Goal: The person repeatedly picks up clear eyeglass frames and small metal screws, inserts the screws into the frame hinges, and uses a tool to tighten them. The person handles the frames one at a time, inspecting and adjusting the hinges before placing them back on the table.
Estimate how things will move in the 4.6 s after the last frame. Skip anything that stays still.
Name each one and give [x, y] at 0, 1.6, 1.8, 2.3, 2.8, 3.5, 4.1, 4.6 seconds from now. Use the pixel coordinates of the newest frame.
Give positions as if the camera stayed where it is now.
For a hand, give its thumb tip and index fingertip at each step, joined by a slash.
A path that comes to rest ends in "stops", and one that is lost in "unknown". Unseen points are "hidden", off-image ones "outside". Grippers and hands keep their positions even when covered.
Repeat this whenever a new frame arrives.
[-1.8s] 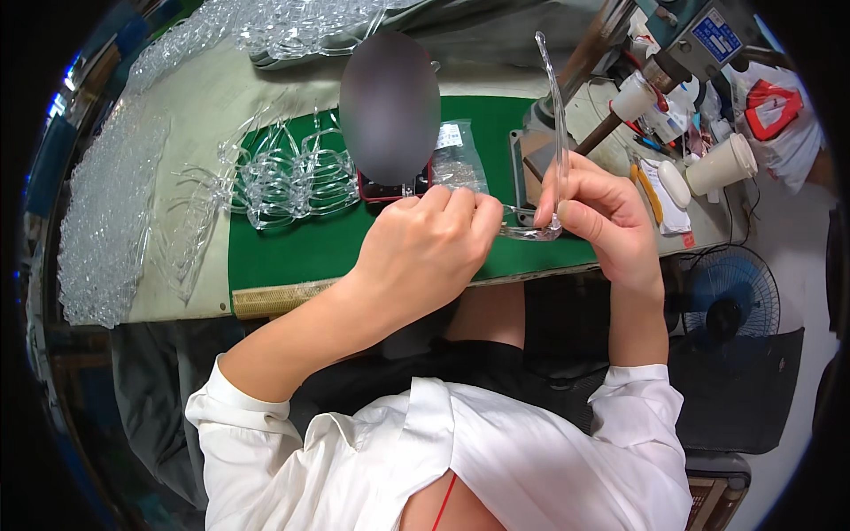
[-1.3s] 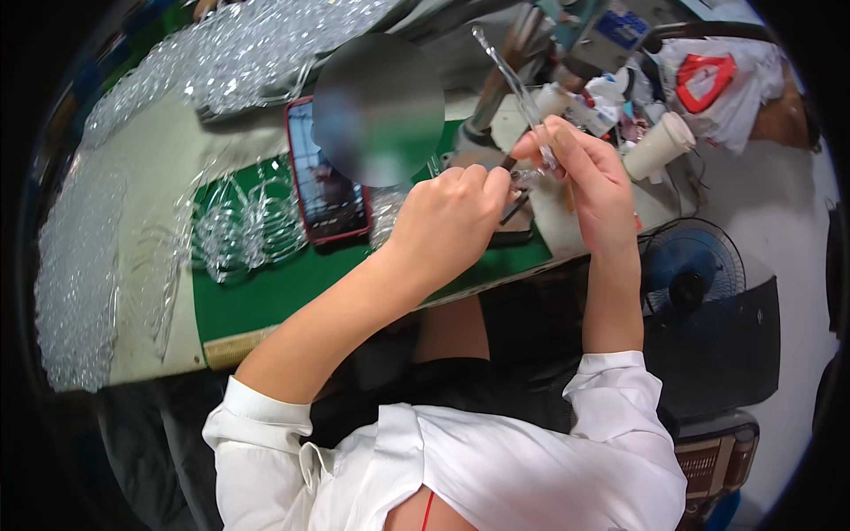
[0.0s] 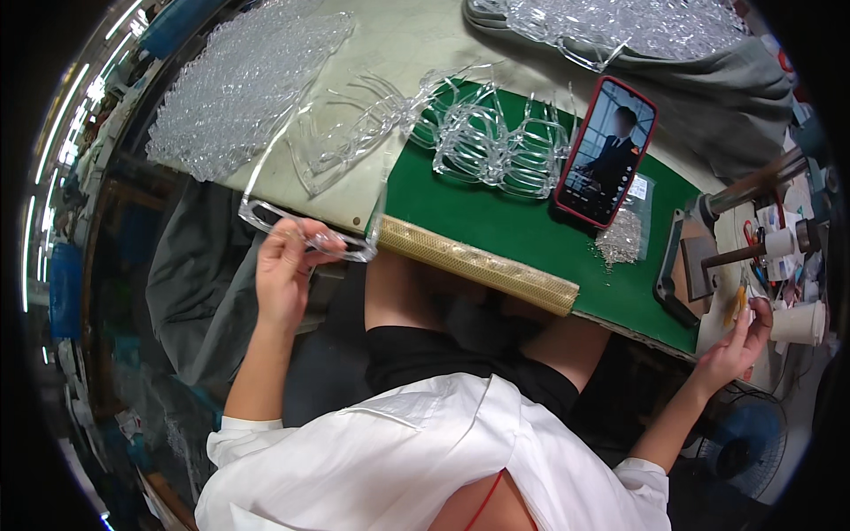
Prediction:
clear eyeglass frame: hidden [447, 167] [468, 180] [500, 218] [536, 265] [542, 277] [627, 329] [628, 330]
left hand: [298, 231]/[324, 228] [454, 231]/[485, 86] [504, 277]/[493, 112] [496, 215]/[530, 155] [547, 291]/[526, 155] [552, 328]/[539, 176] [622, 368]/[667, 272] [628, 358]/[667, 270]
right hand: [750, 309]/[760, 297] [623, 294]/[621, 273] [619, 292]/[618, 274] [610, 279]/[611, 272] [610, 284]/[616, 280] [612, 283]/[620, 288] [652, 338]/[672, 320] [656, 337]/[672, 320]

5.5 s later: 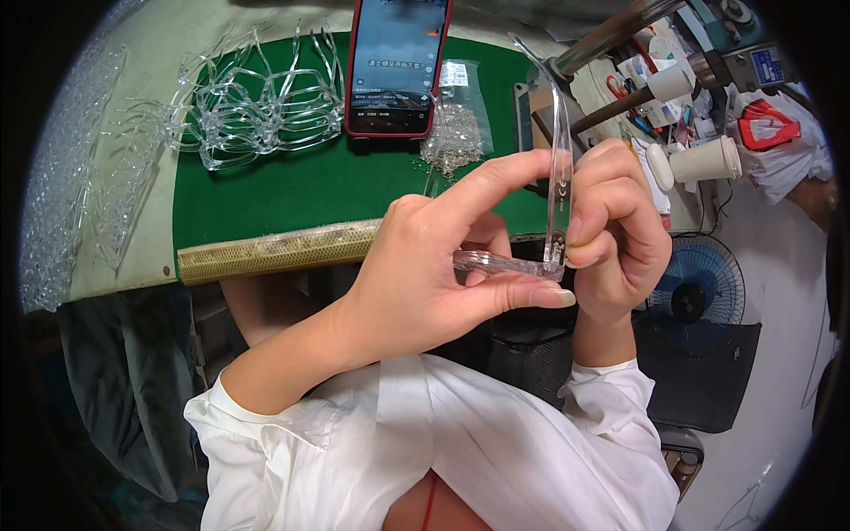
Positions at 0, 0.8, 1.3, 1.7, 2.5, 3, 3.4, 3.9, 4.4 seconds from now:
clear eyeglass frame: [511, 259] [524, 252] [526, 246] [528, 242] [531, 247] [609, 153] [652, 90] [647, 91] [561, 130]
small metal screw: [563, 251] [580, 250] [582, 245] [581, 244] hidden hidden hidden hidden hidden
left hand: [536, 300]/[536, 163] [552, 296]/[548, 164] [552, 289]/[550, 154] [552, 281]/[555, 155] [547, 280]/[545, 142] [607, 177]/[613, 129] [632, 124]/[634, 118] [640, 119]/[636, 113] [559, 171]/[583, 111]
right hand: [559, 257]/[566, 222] [575, 261]/[579, 220] [574, 250]/[586, 215] [565, 243]/[587, 217] [597, 229]/[598, 193] [661, 160]/[642, 132] [679, 102]/[667, 103] unknown

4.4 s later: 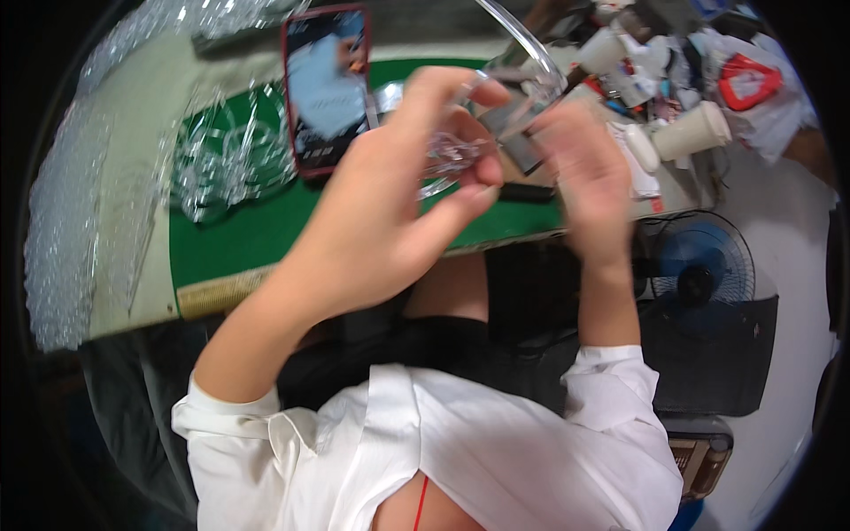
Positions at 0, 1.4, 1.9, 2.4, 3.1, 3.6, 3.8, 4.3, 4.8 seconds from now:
clear eyeglass frame: [478, 133] [207, 299] [249, 303] [282, 303] [445, 263] [444, 265] [445, 266] [449, 270] [441, 263]
left hand: [471, 178]/[484, 109] [202, 339]/[192, 190] [225, 344]/[211, 176] [281, 354]/[257, 182] [495, 304]/[454, 158] [496, 305]/[448, 161] [497, 305]/[453, 164] [498, 304]/[464, 171] [497, 297]/[452, 157]
right hand: [587, 139]/[586, 106] [437, 212]/[445, 208] [448, 203]/[458, 201] [441, 208]/[449, 205] [454, 251]/[474, 226] [454, 251]/[477, 221] [458, 253]/[482, 221] [459, 256]/[485, 224] [454, 249]/[479, 216]

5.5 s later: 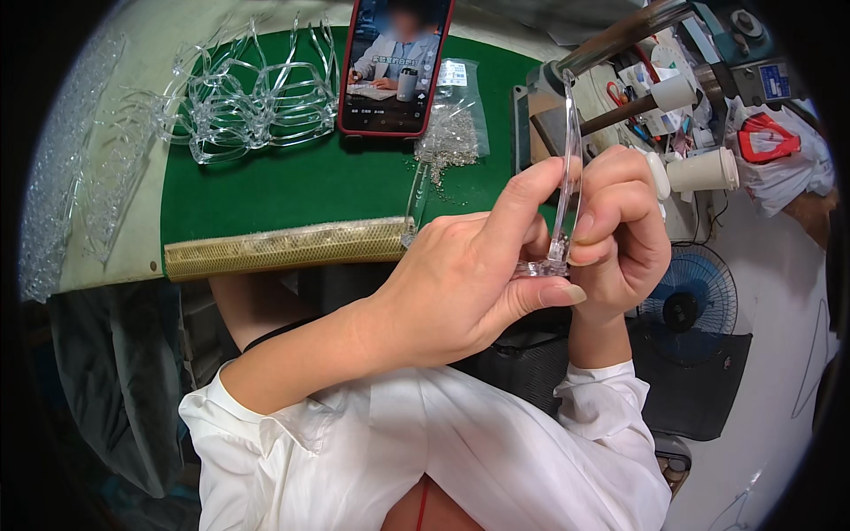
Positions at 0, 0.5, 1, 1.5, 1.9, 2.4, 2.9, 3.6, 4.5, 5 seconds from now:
clear eyeglass frame: [529, 259] [530, 258] [593, 173] [651, 109] [651, 105] [609, 93] [105, 283] hidden hidden hidden
left hand: [576, 300]/[549, 160] [578, 299]/[549, 161] [602, 205]/[599, 132] [633, 144]/[613, 137] [637, 135]/[616, 133] [599, 138]/[590, 130] [91, 296]/[102, 267] [121, 224]/[121, 154] unknown
right hand: [556, 246]/[574, 219] [563, 232]/[575, 202] [621, 182]/[610, 152] [680, 114]/[682, 101] unknown

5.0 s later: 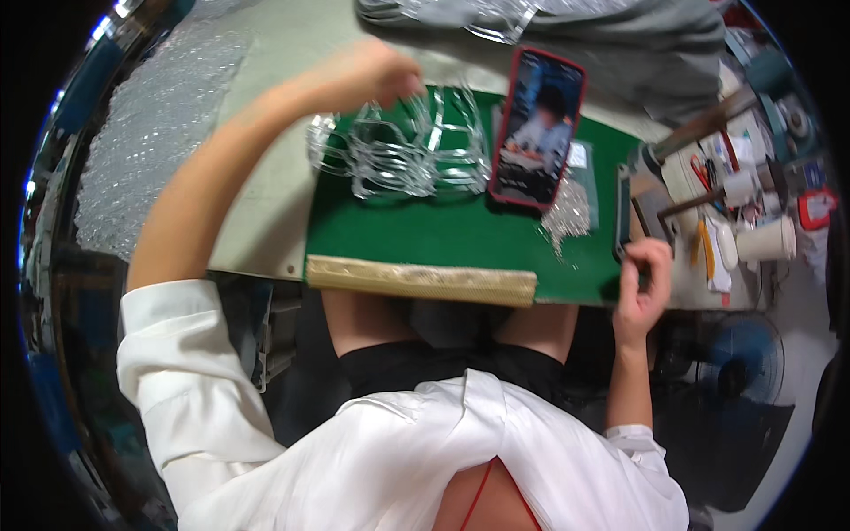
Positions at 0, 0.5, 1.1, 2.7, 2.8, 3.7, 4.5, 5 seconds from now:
clear eyeglass frame: hidden hidden [451, 304] [465, 323] [461, 322] [608, 322] [607, 319] [611, 315]
right hand: [627, 263]/[628, 253] [576, 273]/[582, 257] [573, 299]/[583, 268] [578, 266]/[579, 259] [578, 266]/[580, 260] [640, 319]/[652, 299] [635, 322]/[649, 299] [642, 319]/[654, 296]

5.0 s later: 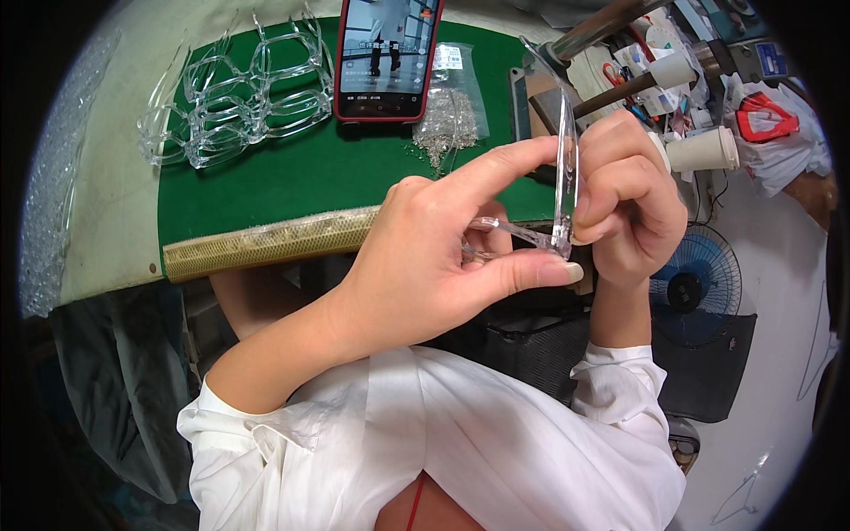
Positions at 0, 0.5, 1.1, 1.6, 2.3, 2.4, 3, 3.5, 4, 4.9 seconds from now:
clear eyeglass frame: [518, 232] [433, 232] [495, 251] [513, 252] [559, 182] [593, 150] [642, 75] [645, 71] [360, 120] [203, 238]
left hand: [541, 277]/[539, 151] [493, 297]/[448, 75] [517, 303]/[525, 140] [534, 295]/[539, 159] [573, 214]/[586, 100] [601, 180]/[605, 125] [637, 109]/[635, 105] [640, 98]/[640, 96] [378, 186]/outside [165, 304]/[218, 116]
right hand: [565, 230]/[578, 197] [493, 182]/[497, 175] [493, 181]/[503, 178] [559, 256]/[569, 214] [599, 202]/[579, 154] [643, 160]/[623, 127] [755, 122]/[749, 108] unknown

